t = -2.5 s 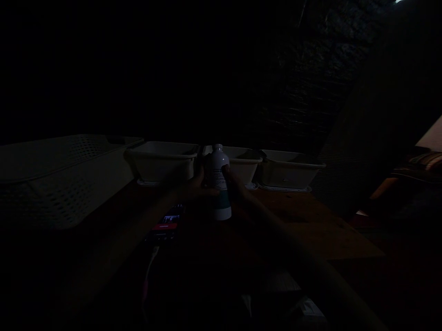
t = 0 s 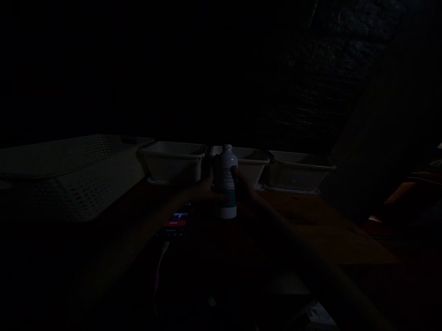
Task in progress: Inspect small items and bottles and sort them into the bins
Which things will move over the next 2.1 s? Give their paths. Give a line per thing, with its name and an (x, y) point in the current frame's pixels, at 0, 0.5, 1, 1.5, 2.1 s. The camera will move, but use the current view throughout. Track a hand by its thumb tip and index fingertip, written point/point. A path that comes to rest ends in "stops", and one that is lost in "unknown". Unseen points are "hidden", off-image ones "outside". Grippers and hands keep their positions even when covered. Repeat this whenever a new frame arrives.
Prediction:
left hand: (229, 197)/(211, 160) (230, 203)/(217, 150) (220, 209)/(219, 158) (223, 208)/(217, 159) (225, 209)/(220, 158)
right hand: (233, 166)/(218, 173) (234, 166)/(221, 167) (236, 166)/(223, 168) (233, 169)/(228, 169) (240, 165)/(229, 167)

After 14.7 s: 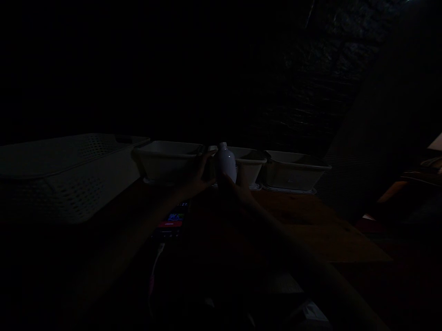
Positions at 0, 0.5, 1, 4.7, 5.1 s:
white bottle with teal label: (227, 177) (226, 178) (225, 180) (237, 184) (250, 181)
left hand: (218, 179)/(217, 152) (220, 177)/(219, 151) (218, 176)/(219, 153) (250, 191)/(235, 164) (230, 175)/(234, 168)
right hand: (225, 174)/(234, 161) (226, 174)/(221, 173) (231, 170)/(225, 165) unknown

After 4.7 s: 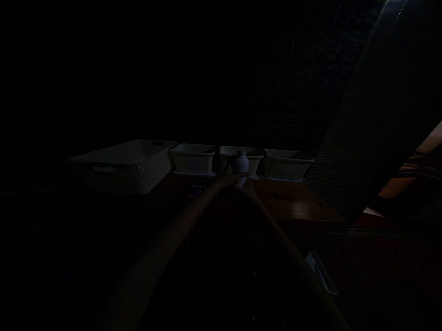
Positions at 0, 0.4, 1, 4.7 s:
white bottle with teal label: (240, 171) (248, 170) (262, 168) (245, 155)
small white plastic bin: (251, 163) (251, 163) (251, 163) (240, 159)
left hand: (247, 174)/(238, 158) (234, 164)/(237, 161) (228, 156)/(228, 158) (229, 158)/(227, 158)

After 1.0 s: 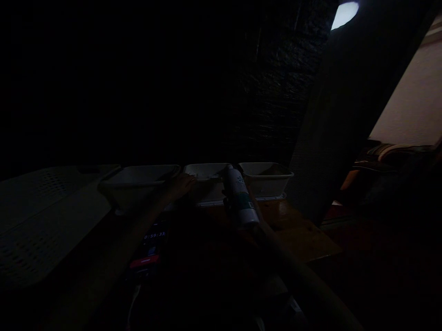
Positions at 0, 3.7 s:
white bottle with teal label: (240, 196) (218, 175)
right hand: (235, 191)/(227, 190) (258, 187)/(259, 180)

